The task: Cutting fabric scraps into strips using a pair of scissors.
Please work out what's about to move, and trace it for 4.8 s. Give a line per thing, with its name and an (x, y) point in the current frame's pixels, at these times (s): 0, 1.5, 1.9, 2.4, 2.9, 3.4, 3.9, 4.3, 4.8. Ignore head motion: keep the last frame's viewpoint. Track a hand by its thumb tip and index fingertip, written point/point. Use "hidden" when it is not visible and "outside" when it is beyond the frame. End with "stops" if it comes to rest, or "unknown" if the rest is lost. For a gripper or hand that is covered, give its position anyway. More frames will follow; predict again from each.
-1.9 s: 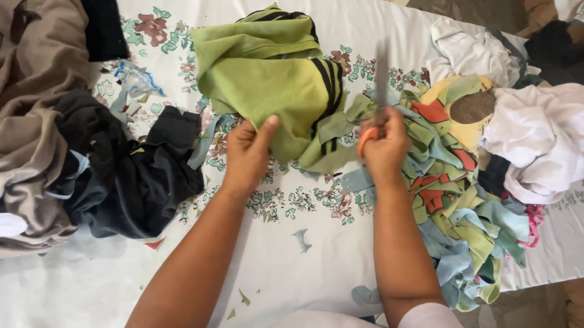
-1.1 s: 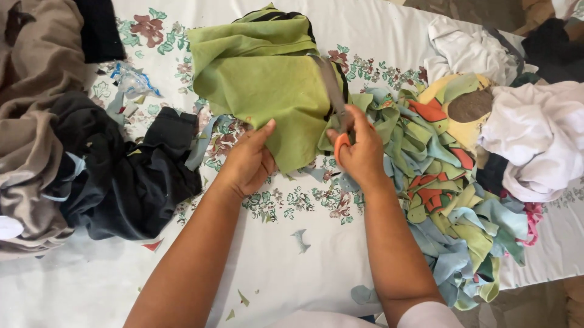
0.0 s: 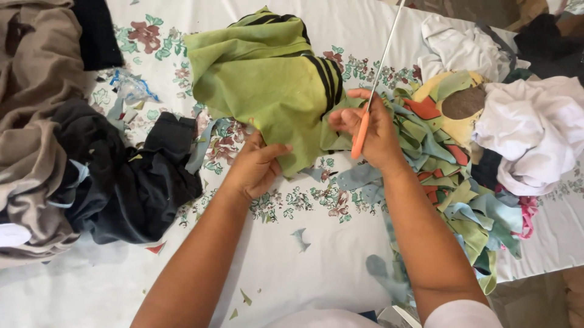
orange-handled scissors: (368, 108) (345, 175) (349, 171) (342, 167) stops
green garment with black stripes: (266, 88) (257, 85) (245, 80) (248, 86) stops
left hand: (288, 145)/(285, 119) (242, 117)/(270, 106) (222, 108)/(245, 88) (241, 120)/(261, 100) (243, 121)/(266, 103) (246, 123)/(267, 103) (242, 120)/(262, 102) (250, 125)/(270, 104) (283, 142)/(264, 111)
right hand: (346, 113)/(352, 94) (338, 196)/(317, 162) (356, 201)/(328, 176) (344, 195)/(323, 169) (340, 196)/(319, 167) (340, 192)/(323, 166) stops

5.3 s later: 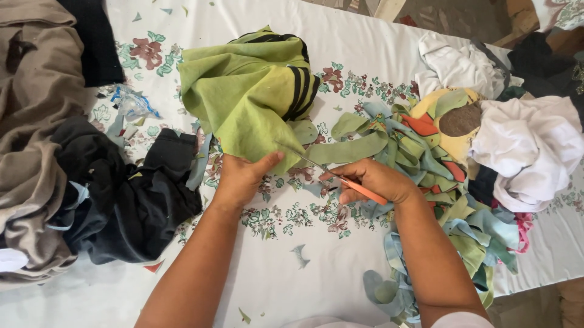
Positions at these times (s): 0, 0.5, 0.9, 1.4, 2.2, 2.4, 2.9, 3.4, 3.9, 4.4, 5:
orange-handled scissors: (336, 176) (335, 177) (333, 175) (330, 174) (330, 171) (333, 171) (329, 169) (329, 170) (333, 169) (326, 167) (330, 171)
left hand: (280, 154)/(260, 123) (284, 161)/(261, 123) (279, 154)/(259, 121) (289, 163)/(272, 131) (282, 156)/(268, 131) (269, 147)/(257, 124) (279, 156)/(266, 129) (282, 159)/(268, 131) (271, 147)/(258, 121) (281, 157)/(271, 133) (271, 148)/(266, 135)

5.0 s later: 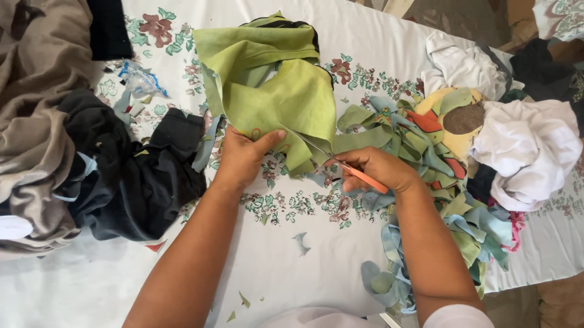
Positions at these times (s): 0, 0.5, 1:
left hand: (282, 134)/(277, 120) (287, 136)/(283, 120) (222, 102)/(245, 93)

